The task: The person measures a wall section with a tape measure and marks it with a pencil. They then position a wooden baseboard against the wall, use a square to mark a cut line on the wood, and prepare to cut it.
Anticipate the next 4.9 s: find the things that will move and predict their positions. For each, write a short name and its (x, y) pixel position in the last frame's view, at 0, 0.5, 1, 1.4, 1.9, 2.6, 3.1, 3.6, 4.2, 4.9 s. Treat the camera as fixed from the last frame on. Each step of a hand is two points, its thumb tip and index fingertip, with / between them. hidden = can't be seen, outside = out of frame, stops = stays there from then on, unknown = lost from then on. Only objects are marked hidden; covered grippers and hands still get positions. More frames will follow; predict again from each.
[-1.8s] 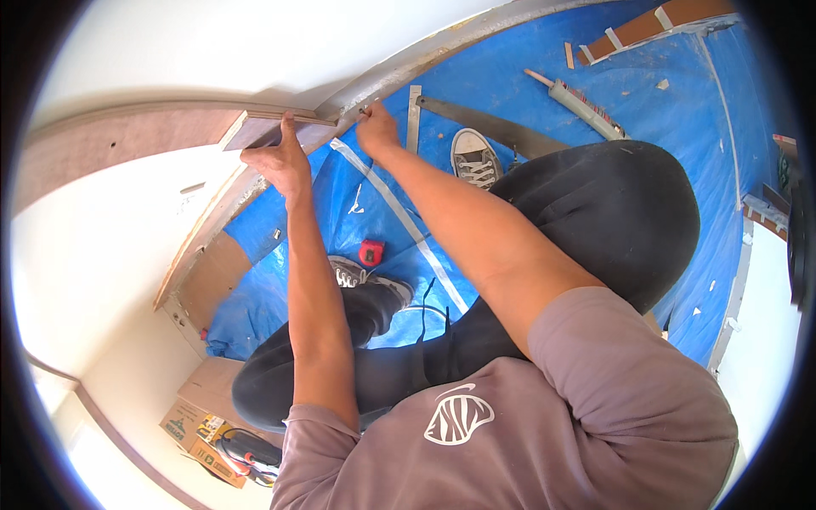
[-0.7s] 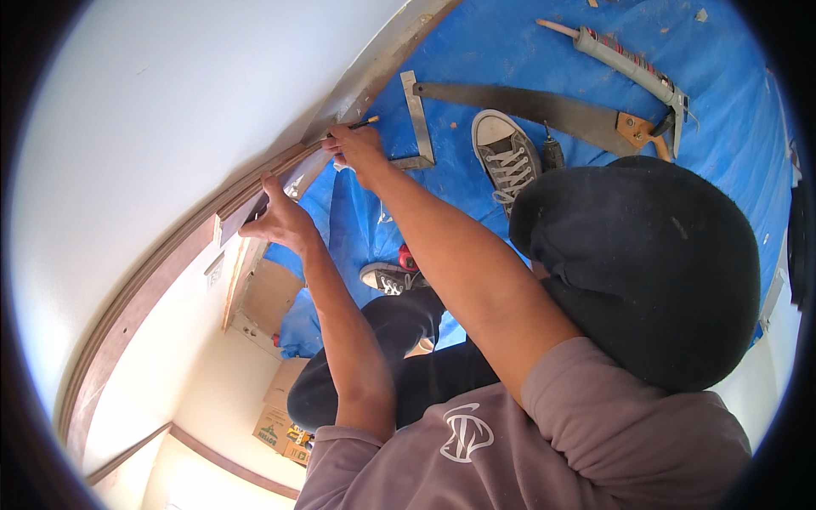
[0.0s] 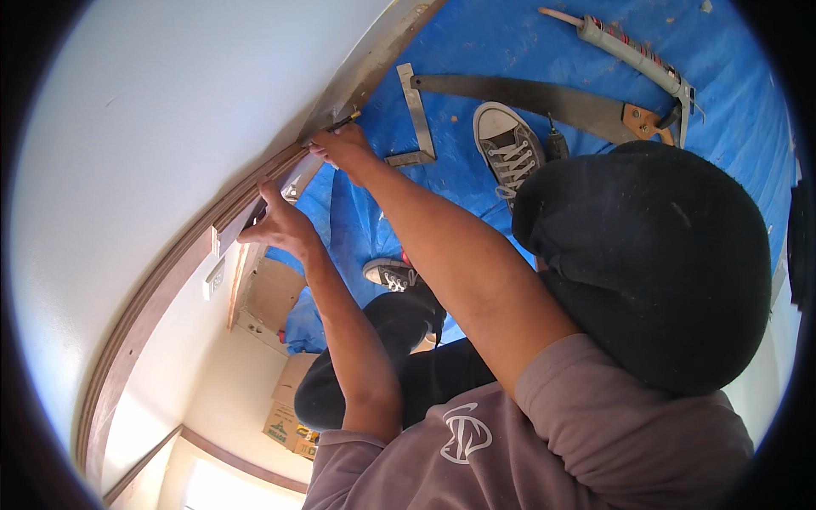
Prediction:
short plywood baseboard piece: (259, 194) (257, 199) (255, 203) (254, 204) (255, 204) (258, 198) (263, 219) (258, 300) (310, 320) (280, 360)
black pencil with gold end: (334, 129) (332, 128) (331, 129) (332, 128) (334, 127) (355, 140) (358, 137) (268, 210) (316, 144) (414, 131)
metal try square: (417, 125) (417, 125) (417, 125) (417, 125) (417, 125) (417, 125) (417, 125) (417, 125) (417, 125) (420, 100)
left hand: (262, 177)/(252, 208) (260, 180)/(246, 214) (260, 183)/(240, 217) (260, 183)/(239, 219) (261, 181)/(243, 218) (259, 182)/(244, 216) (236, 248)/(231, 244) (235, 343)/(226, 331) (328, 365)/(284, 331) (303, 398)/(254, 379)
right hand: (310, 134)/(310, 140) (311, 137)/(310, 141) (311, 140)/(310, 143) (310, 140)/(310, 141) (310, 137)/(311, 139) (335, 151)/(335, 161) (345, 126)/(344, 134) (267, 258)/(278, 249) (302, 171)/(330, 188) (428, 146)/(423, 119)

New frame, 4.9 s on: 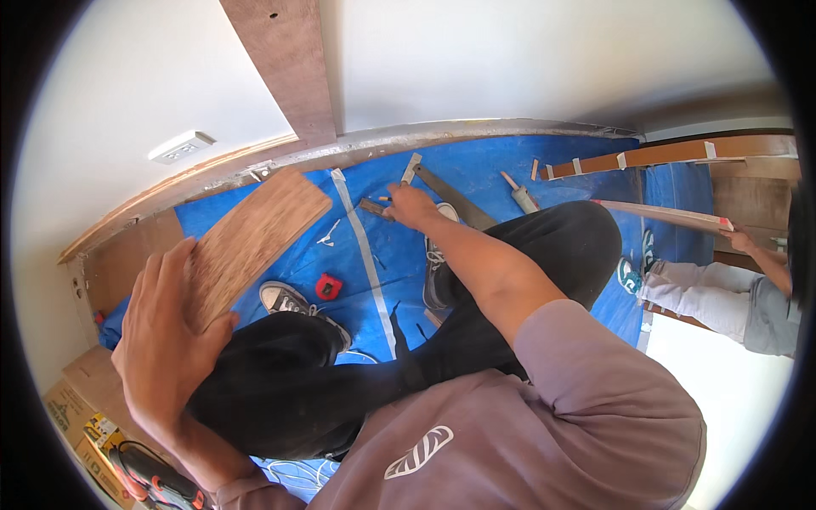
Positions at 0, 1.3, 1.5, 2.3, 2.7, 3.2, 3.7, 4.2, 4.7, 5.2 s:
short plywood baseboard piece: (249, 242) (393, 213) (459, 242) (468, 206) (505, 243) (397, 232) (412, 227) (470, 278) stops
black pencil with gold end: (384, 199) (660, 271) (625, 278) (615, 289) (636, 291) (639, 277) (645, 276) (535, 296) (519, 306) (533, 302)
metal try square: (403, 182) (592, 248) (558, 275) (551, 267) (572, 210) (581, 173) (590, 167) (453, 198) (434, 191) (464, 181)
left hand: (215, 321)/(185, 244) (347, 229)/(385, 235) (467, 289)/(450, 209) (469, 262)/(432, 188) (531, 274)/(492, 202) (400, 198)/(376, 197) (426, 196)/(393, 190) (491, 316)/(439, 250) (470, 332)/(475, 287) (480, 321)/(514, 274)
right hand: (387, 213)/(394, 196) (654, 245)/(647, 243) (616, 259)/(610, 258) (593, 296)/(592, 290) (606, 296)/(603, 261) (607, 256)/(613, 225) (624, 253)/(619, 228) (498, 289)/(497, 284) (483, 298)/(481, 290) (491, 291)/(486, 282)

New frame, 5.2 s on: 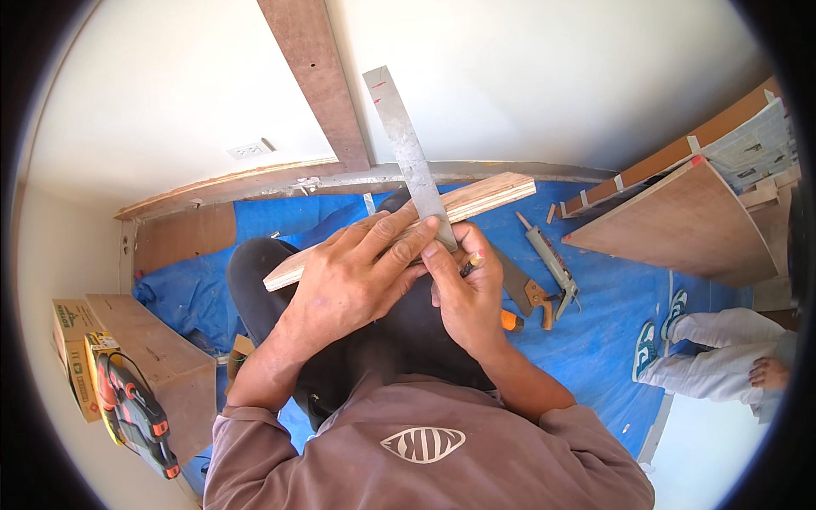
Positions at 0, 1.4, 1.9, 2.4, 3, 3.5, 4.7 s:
short plywood baseboard piece: (402, 227) (402, 238) (403, 224) (402, 230) (410, 225) (428, 237) (432, 241)
black pencil with gold end: (469, 266) (497, 264) (513, 282) (500, 257) (503, 279) (491, 280) (481, 292)
metal try square: (413, 166) (414, 175) (412, 166) (417, 167) (414, 168) (423, 195) (430, 216)
left hand: (419, 273)/(432, 220) (414, 274)/(436, 229) (412, 266)/(436, 220) (415, 270)/(433, 225) (415, 270)/(436, 225) (425, 296)/(445, 244) (414, 294)/(443, 243)
right hand: (426, 244)/(427, 242) (469, 260)/(481, 236) (486, 272)/(492, 256) (472, 246)/(475, 229) (477, 257)/(481, 255) (462, 259)/(459, 282) (459, 281)/(450, 280)

